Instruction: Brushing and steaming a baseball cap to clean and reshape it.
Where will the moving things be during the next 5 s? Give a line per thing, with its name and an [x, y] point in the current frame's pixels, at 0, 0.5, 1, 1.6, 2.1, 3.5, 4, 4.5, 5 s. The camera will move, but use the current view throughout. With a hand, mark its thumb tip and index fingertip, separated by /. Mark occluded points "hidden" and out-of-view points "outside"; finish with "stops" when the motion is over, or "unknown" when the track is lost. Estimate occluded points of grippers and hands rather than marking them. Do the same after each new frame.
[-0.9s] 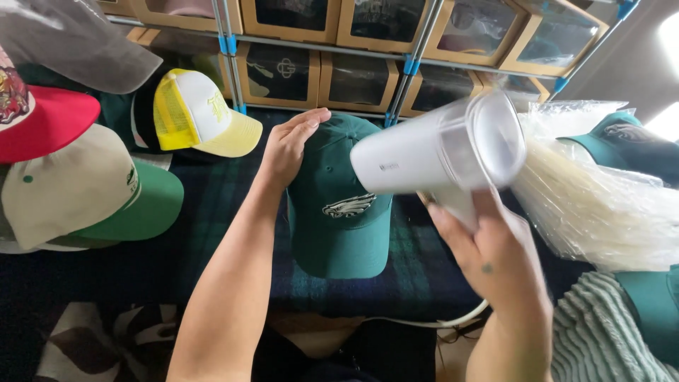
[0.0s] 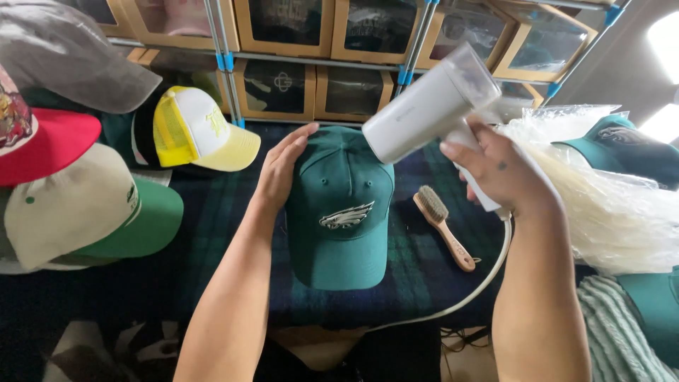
white handheld garment steamer: [435, 108] [446, 172] [442, 120] [463, 176] [354, 254] [277, 255] [371, 125] [315, 201] [279, 252]
left hand: [303, 138]/[317, 127] [284, 157]/[290, 153] [281, 162]/[290, 158] [279, 167]/[293, 168] [403, 341]/[389, 291] [305, 279]/[270, 237] [358, 181]/[320, 166] [318, 246]/[301, 236] [313, 258]/[289, 242]
right hand: [446, 147]/[447, 135] [452, 204]/[444, 203] [454, 156]/[451, 155] [466, 207]/[464, 199] [377, 325]/[376, 297] [362, 131]/[351, 127] [366, 135]/[351, 134] stops

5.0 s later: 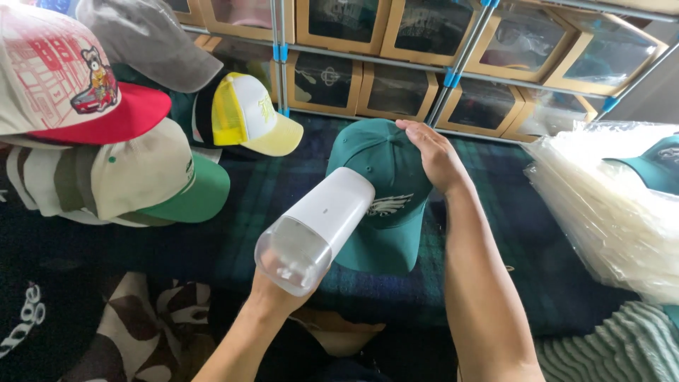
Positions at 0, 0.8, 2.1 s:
white handheld garment steamer: [316, 227] [395, 179] [329, 245]
left hand: [347, 237]/[326, 219] [367, 223]/[349, 189] [312, 270]/[302, 247]

